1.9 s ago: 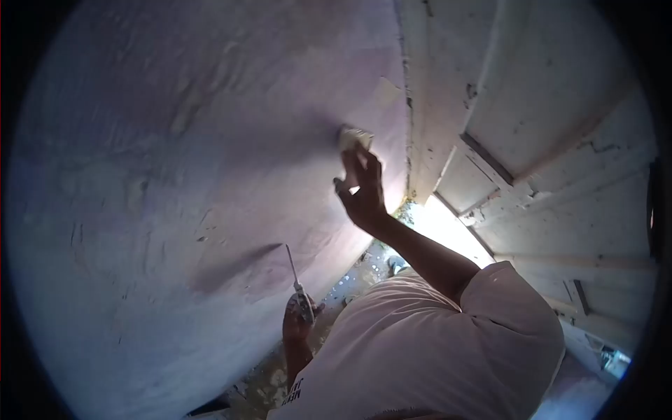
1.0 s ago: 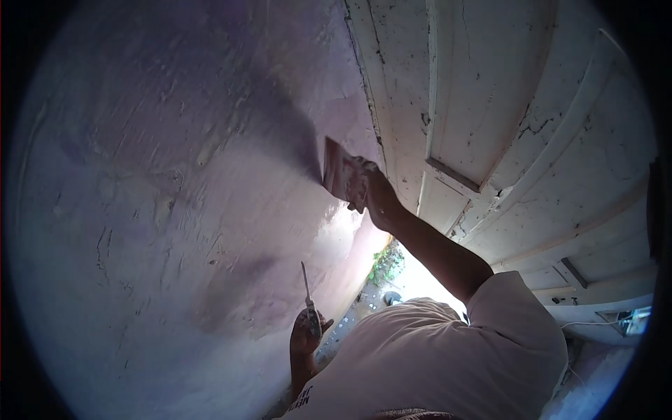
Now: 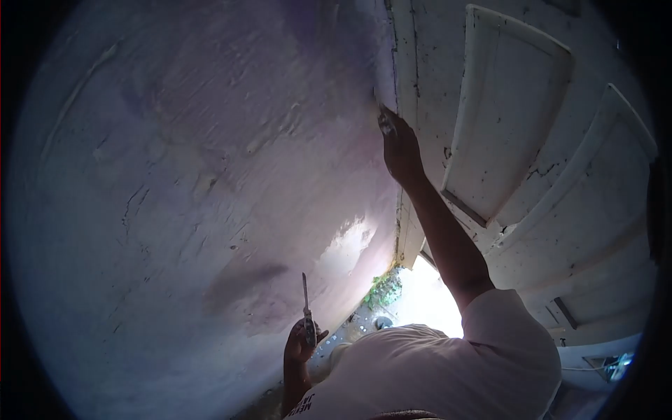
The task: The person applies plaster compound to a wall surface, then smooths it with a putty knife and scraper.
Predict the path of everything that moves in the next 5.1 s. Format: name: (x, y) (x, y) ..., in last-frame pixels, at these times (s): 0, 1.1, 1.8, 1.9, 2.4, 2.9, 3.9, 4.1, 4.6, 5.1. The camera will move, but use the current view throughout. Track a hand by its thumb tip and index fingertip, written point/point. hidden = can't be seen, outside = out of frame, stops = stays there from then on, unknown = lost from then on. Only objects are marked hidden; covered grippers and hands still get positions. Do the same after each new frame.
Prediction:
wide red plastic scraper: (382, 115) (337, 251) (232, 393) (234, 375) (398, 125) (362, 91) (295, 61) (333, 85) (308, 275) (225, 387)
narrow metal putty knife: (308, 312) (301, 331) outside outside outside (263, 401) (284, 363) (281, 356) (270, 354) (238, 418)
left hand: (300, 328)/(309, 324) (294, 349)/(301, 337) outside outside outside (264, 416)/(265, 408) (280, 378)/(283, 373) (277, 373)/(279, 367) (267, 376)/(265, 366) outside
right hand: (386, 120)/(384, 107) (357, 236)/(342, 241) (238, 372)/(232, 388) (249, 359)/(236, 371) (413, 99)/(407, 104) (364, 89)/(363, 93) (293, 101)/(303, 73) (356, 89)/(348, 75) (344, 237)/(316, 267) (227, 362)/(216, 381)

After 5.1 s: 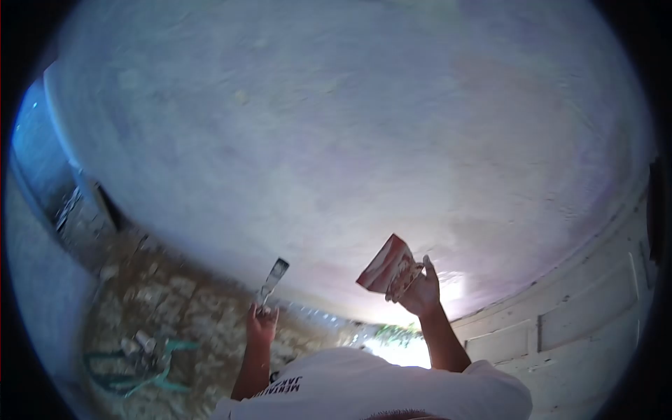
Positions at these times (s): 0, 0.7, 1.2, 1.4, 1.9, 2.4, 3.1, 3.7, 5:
wide red plastic scraper: (390, 269) (318, 252) (310, 259) (310, 271) (273, 295) (278, 284) (276, 267) (273, 238) (308, 296)
narrow metal putty knife: (269, 286) (225, 284) (248, 270) (245, 266) (222, 255) (192, 264) (199, 269) (210, 268) (235, 271)
left hand: (253, 306)/(256, 306) (230, 295)/(229, 295) (237, 282)/(236, 278) (233, 274)/(232, 270) (208, 258)/(213, 255) (177, 267)/(182, 263) (184, 273)/(188, 269) (195, 274)/(202, 270) (218, 275)/(224, 272)
right hand: (429, 258)/(404, 258) (350, 253)/(325, 244) (339, 263)/(318, 255) (332, 279)/(318, 267) (290, 304)/(283, 294) (289, 295)/(286, 284) (288, 282)/(287, 269) (289, 258)/(283, 238) (321, 314)/(317, 298)

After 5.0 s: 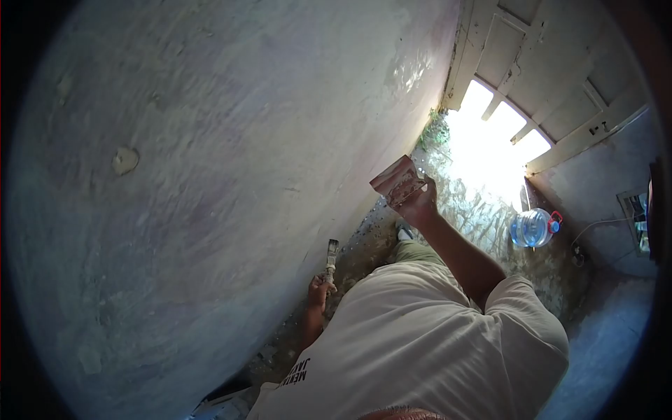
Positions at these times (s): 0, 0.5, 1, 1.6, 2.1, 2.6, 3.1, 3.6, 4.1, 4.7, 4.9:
wide red plastic scraper: (398, 182) (393, 162) (371, 139) (395, 152) (371, 146) (374, 170) (398, 281) (445, 368) outside outside outside
narrow metal putty knife: (331, 265) (338, 250) (329, 258) (331, 238) (335, 241) (340, 230) (355, 257) (400, 305) (442, 369) (425, 393) (409, 409)
left hand: (331, 286)/(329, 277) (338, 272)/(334, 262) (330, 280)/(325, 270) (332, 263)/(326, 252) (335, 265)/(331, 254) (330, 244)/(326, 234) (352, 262)/(354, 251) (390, 312)/(395, 300) (434, 366)/(443, 358) (427, 388)/(436, 388) (414, 403)/(421, 403)
right hand: (425, 175)/(404, 172) (409, 156)/(395, 155) (363, 146)/(369, 142) (405, 145)/(398, 150) (384, 134)/(375, 143) (417, 159)/(381, 163) (438, 285)/(415, 282) (474, 376)/(457, 380) outside outside outside

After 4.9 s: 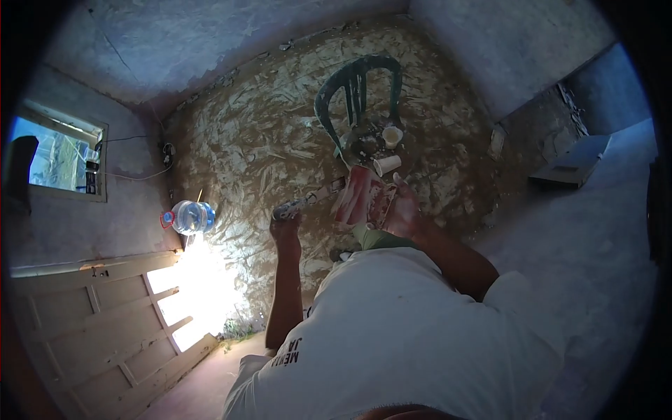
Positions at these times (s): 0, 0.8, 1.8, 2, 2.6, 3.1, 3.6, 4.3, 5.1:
wide red plastic scraper: (364, 198) (404, 143) (431, 139) (432, 136) (412, 136) (404, 132) (403, 134) (404, 153) (410, 141)
narrow metal putty knife: (308, 199) (341, 137) (379, 85) (381, 93) (391, 119) (391, 123) (390, 124) (384, 123) (379, 119)
left hand: (294, 212)/(289, 204) (329, 144)/(324, 140) (374, 84)/(372, 81) (378, 92)/(376, 88) (392, 121)/(387, 116) (392, 126)/(387, 122) (391, 126)/(387, 123) (383, 122)/(379, 122) (377, 118)/(374, 118)
right hand: (397, 174)/(366, 181) (422, 135)/(406, 134) (449, 141)/(437, 131) (450, 135)/(438, 127) (418, 129)/(412, 136) (405, 130)/(404, 136) (405, 132)/(403, 139) (414, 150)/(409, 154) (426, 137)/(415, 139)

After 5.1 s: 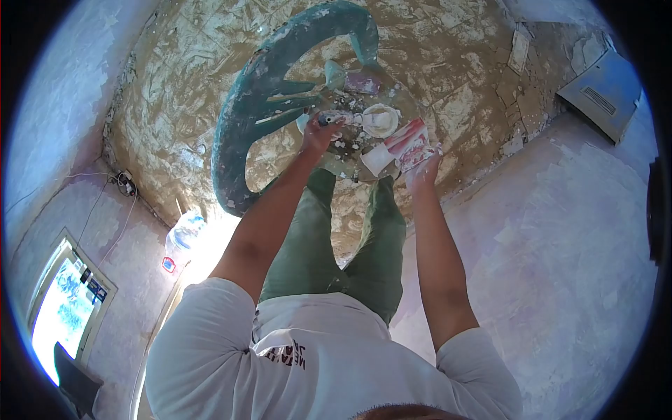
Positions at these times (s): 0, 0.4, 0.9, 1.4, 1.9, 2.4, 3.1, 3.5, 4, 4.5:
wide red plastic scraper: (411, 145) (407, 146) (448, 252) outside outside outside outside (302, 407) (302, 388) (311, 376)
narrow metal putty knife: (348, 119) (342, 122) (336, 254) outside outside (372, 373) (383, 377) (362, 375) (363, 386) (358, 394)
left hand: (342, 121)/(337, 114) (332, 131)/(331, 115) (251, 256)/(239, 228) unknown
right hand: (440, 144)/(418, 134) (438, 148)/(416, 133) (522, 260)/(469, 236) outside outside outside outside (287, 408)/(304, 408) (289, 388)/(302, 389) (300, 376)/(312, 377)

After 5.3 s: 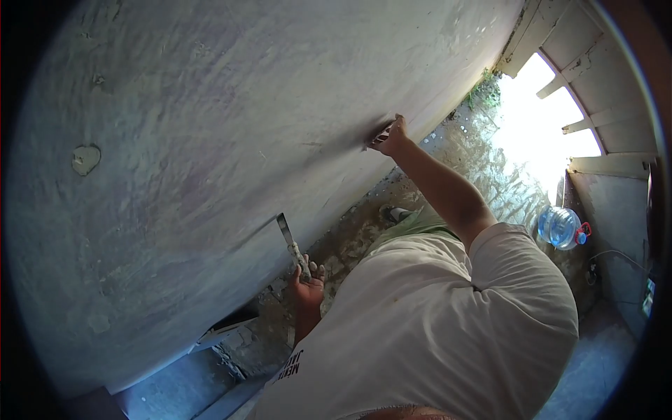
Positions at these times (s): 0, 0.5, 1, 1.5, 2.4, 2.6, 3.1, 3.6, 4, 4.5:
wide red plastic scraper: (381, 133) (416, 89) (451, 60) (468, 95) (385, 150) (382, 148) (389, 127) (396, 122) (397, 119) (400, 112)
narrow metal putty knife: (294, 248) (316, 257) (343, 252) (348, 220) (315, 257) (328, 249) (353, 229) (357, 228) (342, 230) (336, 232)
left hand: (295, 266)/(300, 256) (324, 275)/(325, 266) (355, 273)/(354, 261) (351, 246)/(351, 237) (312, 283)/(312, 273) (323, 275)/(323, 264) (349, 256)/(347, 245) (356, 257)/(355, 246) (342, 258)/(342, 247) (336, 260)/(338, 248)
right hand: (397, 114)/(380, 123) (425, 68)/(406, 75) (466, 45)/(450, 50) (490, 87)/(468, 85) (407, 145)/(388, 140) (407, 142)/(389, 139) (417, 121)/(400, 123) (429, 116)/(401, 118) (432, 109)/(405, 112) (433, 115)/(408, 114)

